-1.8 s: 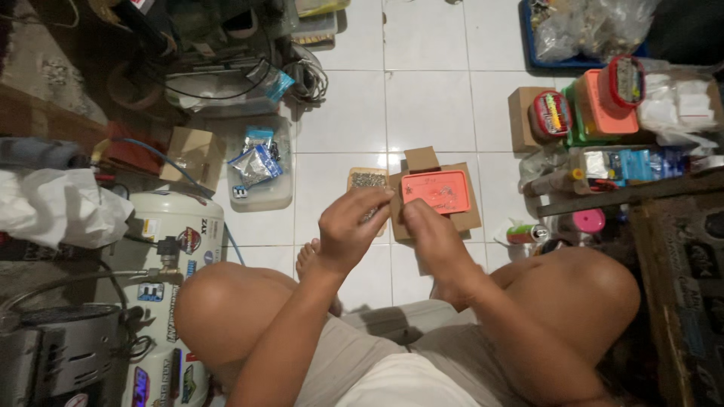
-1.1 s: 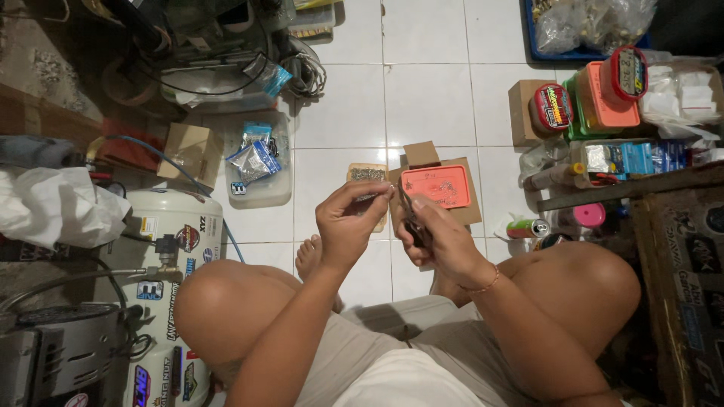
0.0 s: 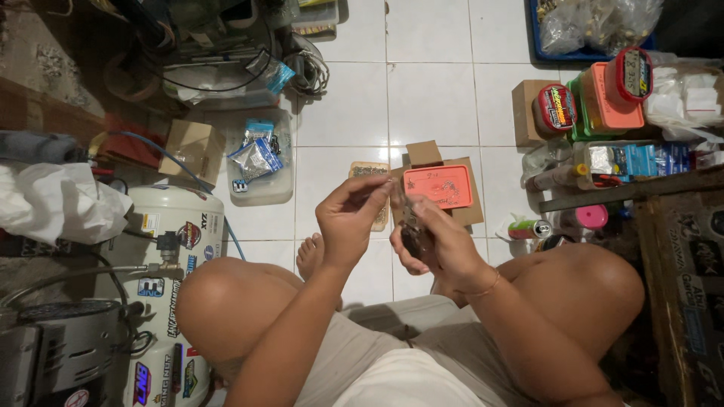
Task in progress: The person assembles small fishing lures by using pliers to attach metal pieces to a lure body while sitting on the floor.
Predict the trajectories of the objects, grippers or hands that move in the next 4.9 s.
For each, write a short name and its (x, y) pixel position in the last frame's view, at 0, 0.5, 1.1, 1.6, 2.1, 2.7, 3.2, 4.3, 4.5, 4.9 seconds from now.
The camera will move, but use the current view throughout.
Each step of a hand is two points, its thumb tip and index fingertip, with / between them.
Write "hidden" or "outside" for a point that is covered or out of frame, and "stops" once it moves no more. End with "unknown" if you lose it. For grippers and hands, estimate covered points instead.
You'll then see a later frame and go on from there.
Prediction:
dark metal pliers: (409, 223) (410, 224) (408, 221) (407, 206) (405, 208) (408, 214) (410, 219) (410, 221) (401, 201) (403, 200)
left hand: (388, 188)/(385, 177) (398, 194)/(389, 182) (394, 194)/(386, 183) (394, 196)/(388, 192) (389, 194)/(388, 192) (392, 197)/(393, 197) (390, 191)/(390, 188) (392, 194)/(392, 194) (395, 199)/(393, 198) (396, 199)/(396, 199)
right hand: (418, 204)/(393, 200) (416, 206)/(393, 220) (416, 208)/(395, 223) (420, 207)/(405, 183) (414, 209)/(397, 185) (407, 210)/(390, 182) (416, 197)/(397, 206) (413, 203)/(400, 221) (406, 212)/(409, 216) (408, 211)/(408, 212)

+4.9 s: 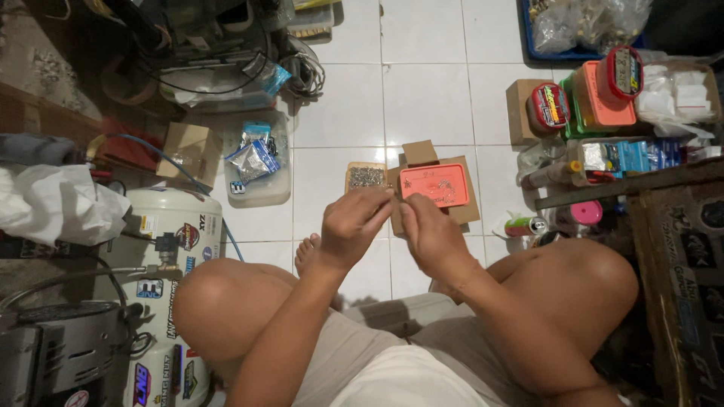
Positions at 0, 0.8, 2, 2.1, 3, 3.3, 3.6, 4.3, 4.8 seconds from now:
dark metal pliers: (399, 199) (466, 167) (435, 199) (433, 198) (434, 196) (433, 200) (432, 199) (392, 167) (434, 205)
small metal fishing swivel: hidden hidden hidden hidden hidden hidden hidden (368, 165) (402, 200)
left hand: (392, 197)/(393, 197) (374, 195)/(377, 188) (393, 201)/(389, 193) (391, 201)/(389, 192) (388, 203)/(386, 193) (386, 202)/(386, 193) (387, 204)/(387, 195) (369, 176)/(367, 159) (398, 199)/(402, 198)
right hand: (404, 209)/(405, 210) (455, 167)/(460, 177) (434, 204)/(432, 195) (434, 206)/(432, 197) (442, 201)/(438, 201) (440, 203)/(436, 203) (440, 205)/(440, 203) (381, 175)/(378, 157) (404, 204)/(418, 198)

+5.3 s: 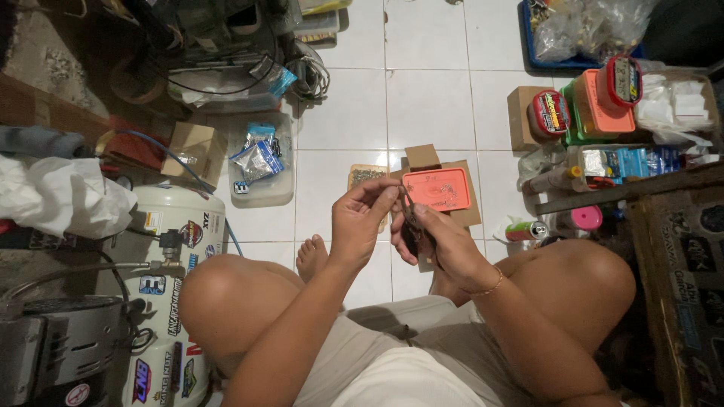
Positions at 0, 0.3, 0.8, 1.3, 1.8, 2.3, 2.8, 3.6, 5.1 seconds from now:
dark metal pliers: (414, 220) (414, 222) (413, 222) (411, 222) (412, 220) (413, 220) (411, 221) (409, 221) (420, 143)
small metal fishing swivel: (399, 187) (402, 188) (401, 189) (401, 189) (401, 188) (398, 187) (397, 189) (393, 189) (352, 163)
left hand: (397, 190)/(399, 183) (406, 192)/(403, 179) (396, 193)/(394, 183) (402, 195)/(400, 184) (396, 193)/(394, 182) (395, 192)/(393, 182) (395, 192)/(392, 182) (393, 192)/(392, 182) (349, 166)/(351, 158)
right hand: (417, 205)/(391, 225) (418, 206)/(392, 231) (417, 206)/(400, 229) (415, 207)/(398, 229) (418, 207)/(402, 233) (414, 205)/(401, 229) (413, 204)/(400, 229) (410, 205)/(398, 229) (399, 143)/(403, 159)

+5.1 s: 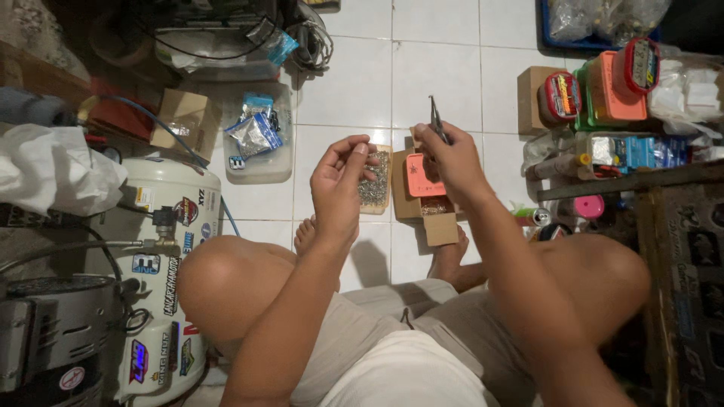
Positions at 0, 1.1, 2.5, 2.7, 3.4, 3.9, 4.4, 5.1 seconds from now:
dark metal pliers: (438, 124) (425, 172) (421, 170) (417, 178) (446, 118) (431, 159) (449, 161) (452, 159)
small metal fishing swivel: (366, 144) (377, 147) (376, 148) (376, 147) (381, 152) (403, 171) (414, 167) (418, 159)
left hand: (364, 147)/(366, 138) (374, 151)/(375, 140) (374, 151)/(376, 142) (373, 151)/(375, 141) (381, 158)/(380, 148) (403, 179)/(398, 165) (412, 171)/(409, 158) (417, 161)/(415, 154)
right hand: (416, 124)/(418, 141) (414, 175)/(421, 174) (414, 176)/(418, 171) (409, 180)/(412, 177) (422, 126)/(424, 124) (408, 174)/(408, 163) (413, 172)/(415, 165) (427, 160)/(423, 158)

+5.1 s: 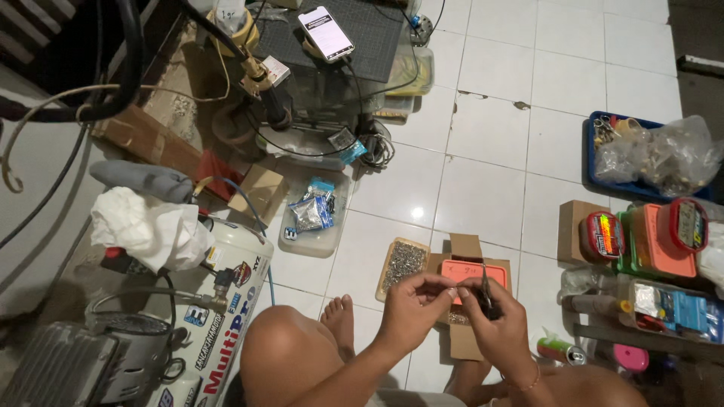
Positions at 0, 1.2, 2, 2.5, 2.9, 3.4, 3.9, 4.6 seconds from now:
dark metal pliers: (488, 297) (571, 329) (555, 312) (549, 306) (546, 311) (512, 328) (483, 347) (469, 331)
small metal fishing swivel: (456, 289) (529, 308) (518, 291) (513, 290) (511, 300) (479, 326) (462, 310) (461, 306)
left hand: (455, 293)/(454, 286) (377, 234)/(398, 219) (326, 17)/(339, 10) (343, 16)/(343, 30) (468, 272)/(492, 243) (479, 337)/(479, 321) (454, 315)/(450, 303) (462, 311)/(453, 298)
right hand: (464, 292)/(461, 288) (543, 314)/(538, 313) (529, 299)/(526, 297) (525, 295)/(521, 294) (518, 300)/(517, 298) (483, 321)/(485, 316) (493, 342)/(482, 309) (475, 334)/(464, 303)

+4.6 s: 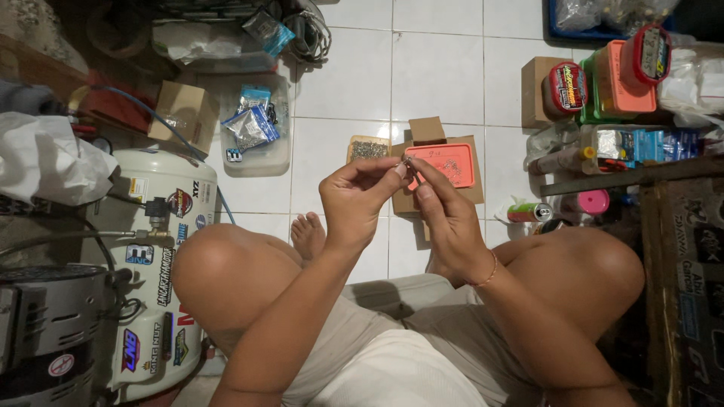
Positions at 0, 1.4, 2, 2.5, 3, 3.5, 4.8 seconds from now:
dark metal pliers: (416, 184) (417, 195) (410, 179) (421, 198) (430, 166) (471, 148) (449, 176)
left hand: (408, 169)/(397, 157) (399, 167)/(391, 154) (396, 172)/(395, 162) (398, 166)/(391, 158) (385, 168)/(392, 160) (371, 163)/(379, 149) (389, 164)/(388, 153)
right hand: (423, 185)/(407, 156) (423, 179)/(407, 194) (412, 187)/(416, 189) (420, 177)/(409, 204) (435, 173)/(431, 183) (473, 151)/(468, 164) (446, 180)/(447, 176)

